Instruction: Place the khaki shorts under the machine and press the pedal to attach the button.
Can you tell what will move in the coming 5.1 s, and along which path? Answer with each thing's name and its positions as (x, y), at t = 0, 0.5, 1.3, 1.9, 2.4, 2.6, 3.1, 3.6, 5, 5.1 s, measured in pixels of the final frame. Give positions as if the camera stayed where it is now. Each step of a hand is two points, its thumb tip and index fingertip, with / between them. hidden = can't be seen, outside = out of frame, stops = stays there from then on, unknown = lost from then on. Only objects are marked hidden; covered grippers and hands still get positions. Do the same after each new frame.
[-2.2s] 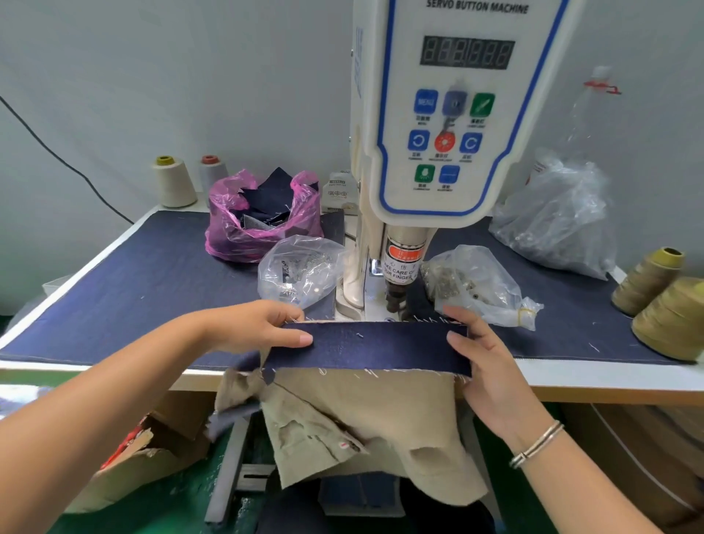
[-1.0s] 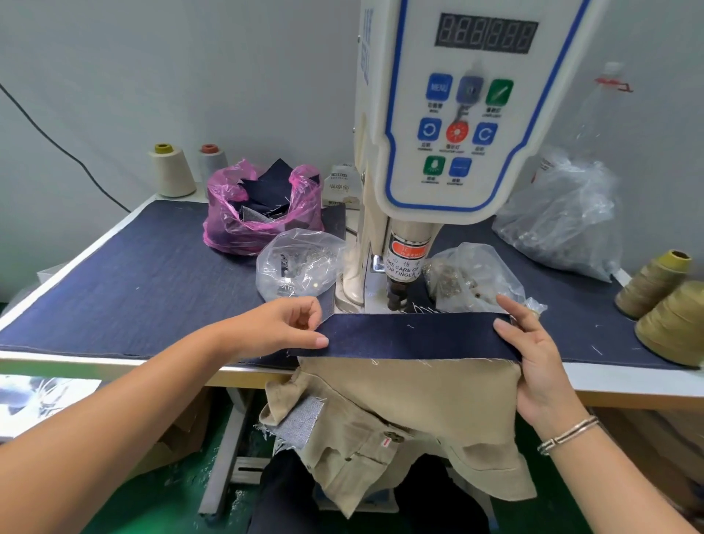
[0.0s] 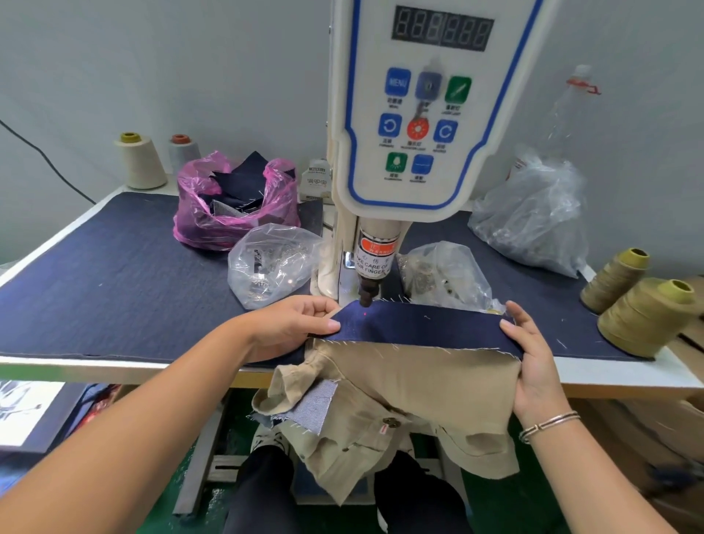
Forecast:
khaki shorts: (394, 402) (390, 399) (388, 399) (388, 399) (389, 399) (387, 401) (386, 407) (416, 432) (288, 415) (284, 413)
navy fabric strip: (418, 326) (419, 320) (422, 324) (422, 326) (422, 326) (421, 326) (411, 330) (391, 361) (252, 346) (247, 342)
left hand: (341, 329)/(346, 327) (338, 315)/(351, 311) (334, 319)/(325, 305) (337, 322)/(323, 308) (335, 321)/(321, 308) (336, 321)/(322, 306) (322, 329)/(320, 310) (330, 381)/(344, 354) (296, 318)/(296, 317) (286, 306)/(296, 311)
right hand: (497, 323)/(502, 302) (500, 318)/(507, 303) (500, 323)/(510, 311) (500, 322)/(510, 308) (501, 322)/(510, 310) (502, 323)/(511, 309) (494, 321)/(504, 295) (435, 344)/(432, 297) (454, 283)/(451, 285) (456, 283)/(454, 288)

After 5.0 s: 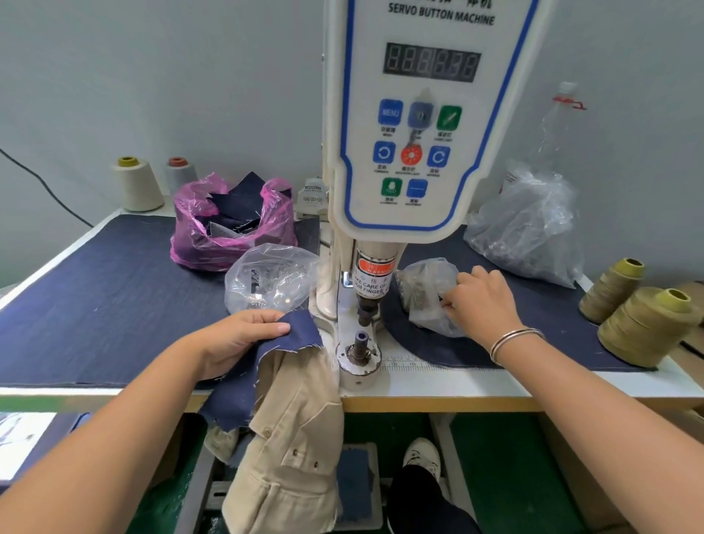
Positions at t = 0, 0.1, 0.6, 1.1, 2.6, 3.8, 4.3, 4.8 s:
khaki shorts: (288, 440) (285, 438) (282, 440) (281, 440) (277, 417) (276, 425) (273, 435) (273, 438)
navy fabric strip: (251, 369) (245, 366) (244, 364) (240, 363) (235, 373) (229, 380) (233, 370) (233, 367)
left hand: (295, 338)/(295, 338) (284, 327)/(295, 331) (285, 327)/(294, 330) (276, 321)/(293, 323) (268, 320)/(288, 322) stops
right hand: (452, 297)/(450, 300) (454, 298)/(452, 303) (406, 304)/(408, 310) (361, 323)/(361, 331) (268, 272)/(264, 268) (256, 279)/(259, 277) (368, 342)/(368, 342) (365, 334)/(359, 333)

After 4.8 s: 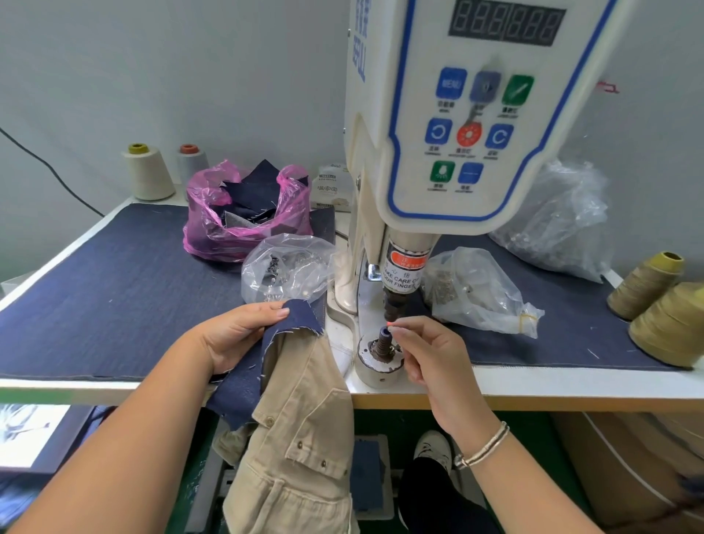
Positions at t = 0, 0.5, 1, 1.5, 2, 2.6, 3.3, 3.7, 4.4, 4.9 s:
khaki shorts: (295, 435) (294, 437) (324, 483) (371, 472) (395, 469) (379, 443) (382, 433) stops
navy fabric strip: (253, 361) (254, 360) (309, 404) (348, 394) (354, 384) (335, 359) (332, 353) stops
left hand: (290, 314)/(307, 317) (288, 313)/(308, 314) (341, 385)/(350, 390) (374, 373)/(369, 378) (362, 372)/(356, 386) (362, 353)/(354, 357) (358, 343)/(358, 343) (357, 337)/(354, 337) (347, 338)/(352, 335) (349, 338)/(354, 334)
right hand: (390, 329)/(384, 328) (393, 331)/(384, 327) (361, 396)/(353, 350) (394, 367)/(399, 389) (403, 347)/(411, 357) (410, 329)/(412, 346) (403, 325)/(406, 335) (405, 322)/(404, 334) (406, 323)/(404, 338) (404, 324)/(405, 340)

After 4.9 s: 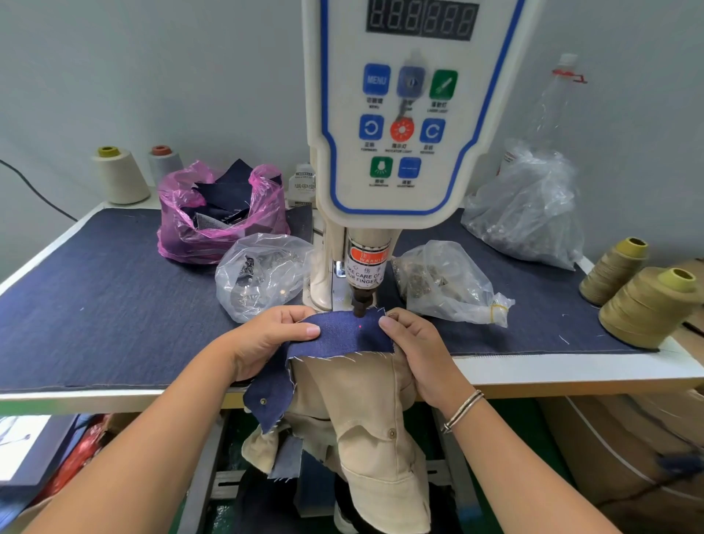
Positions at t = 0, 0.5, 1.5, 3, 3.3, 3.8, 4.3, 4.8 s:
khaki shorts: (352, 424) (353, 428) (382, 457) (281, 430) (207, 421) (128, 313) (83, 308) (132, 366)
navy fabric strip: (301, 349) (301, 350) (337, 380) hidden hidden hidden hidden hidden
small metal button: hidden (358, 327) (372, 356) hidden hidden hidden hidden hidden
left hand: (320, 335)/(328, 331) (319, 335)/(329, 332) (343, 370)/(338, 370) (195, 227)/(190, 249) (176, 339)/(193, 239) (23, 182)/(36, 168) outside outside
right hand: (377, 319)/(377, 334) (377, 319)/(377, 337) (389, 341)/(375, 345) (235, 347)/(196, 284) (160, 227)/(196, 162) (195, 507)/(264, 389) (177, 305)/(219, 244) (210, 462)/(246, 408)

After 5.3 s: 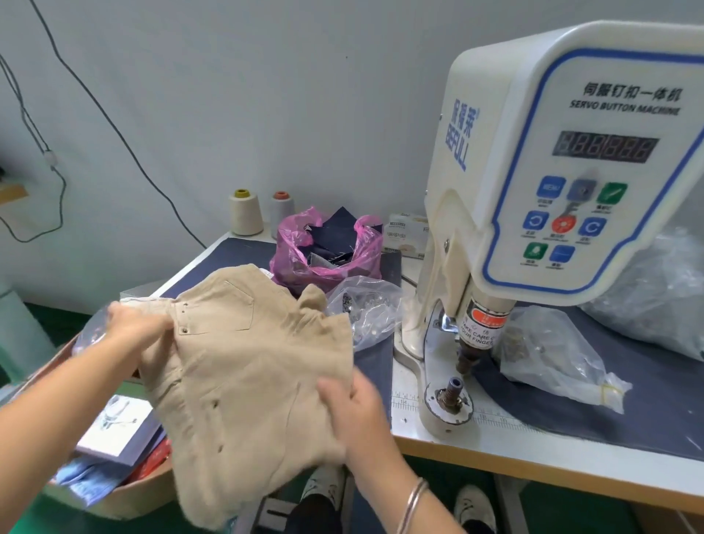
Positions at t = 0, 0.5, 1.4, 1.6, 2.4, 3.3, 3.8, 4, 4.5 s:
khaki shorts: (244, 380) (255, 361) (269, 364) (271, 363) (247, 369) (262, 379) stops
navy fabric scrap: hidden hidden (336, 228) (331, 231) (312, 298) (286, 335) (296, 340) stops
left hand: (166, 325)/(127, 314) (325, 245)/(330, 242) (322, 212)/(321, 213) (317, 214)/(313, 218) (318, 275)/(313, 283) (281, 325)/(270, 331) (293, 325)/(279, 333) stops
right hand: (312, 381)/(305, 370) (314, 362)/(323, 354) (312, 370)/(314, 367) (311, 367)/(314, 357) (321, 373)/(323, 361) (350, 307)/(347, 309) (353, 303)/(352, 306) (346, 338)/(344, 342) (469, 380)/(467, 382)

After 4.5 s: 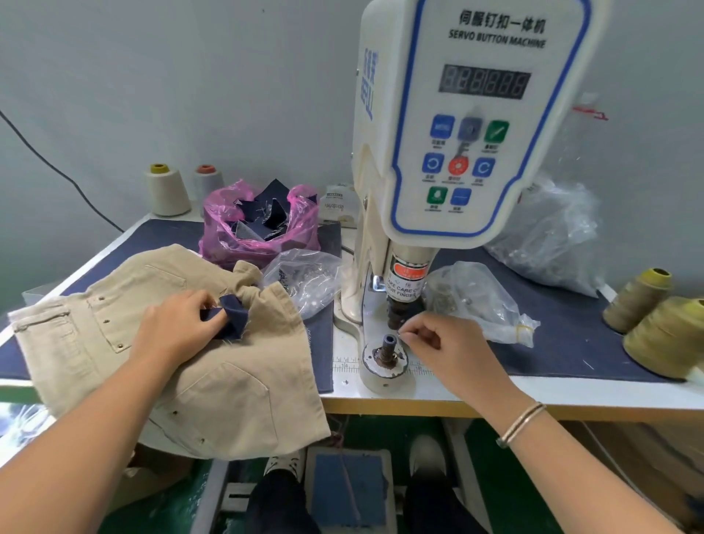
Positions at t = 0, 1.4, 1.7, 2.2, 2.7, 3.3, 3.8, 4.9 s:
navy fabric scrap: (228, 316) (228, 315) (228, 316) (228, 316) (227, 316) (227, 316) (227, 316) (304, 353)
left hand: (225, 308)/(208, 318) (226, 307)/(210, 318) (226, 305)/(208, 318) (222, 307)/(209, 316) (221, 308)/(209, 318) (222, 310)/(206, 319) (222, 308)/(207, 317) (319, 333)/(320, 339)
right hand: (401, 336)/(399, 337) (464, 302)/(461, 307) (463, 298)/(454, 301) (464, 303)/(466, 311) (404, 331)/(404, 341) (396, 328)/(384, 335) (395, 324)/(382, 327) (291, 365)/(296, 355)

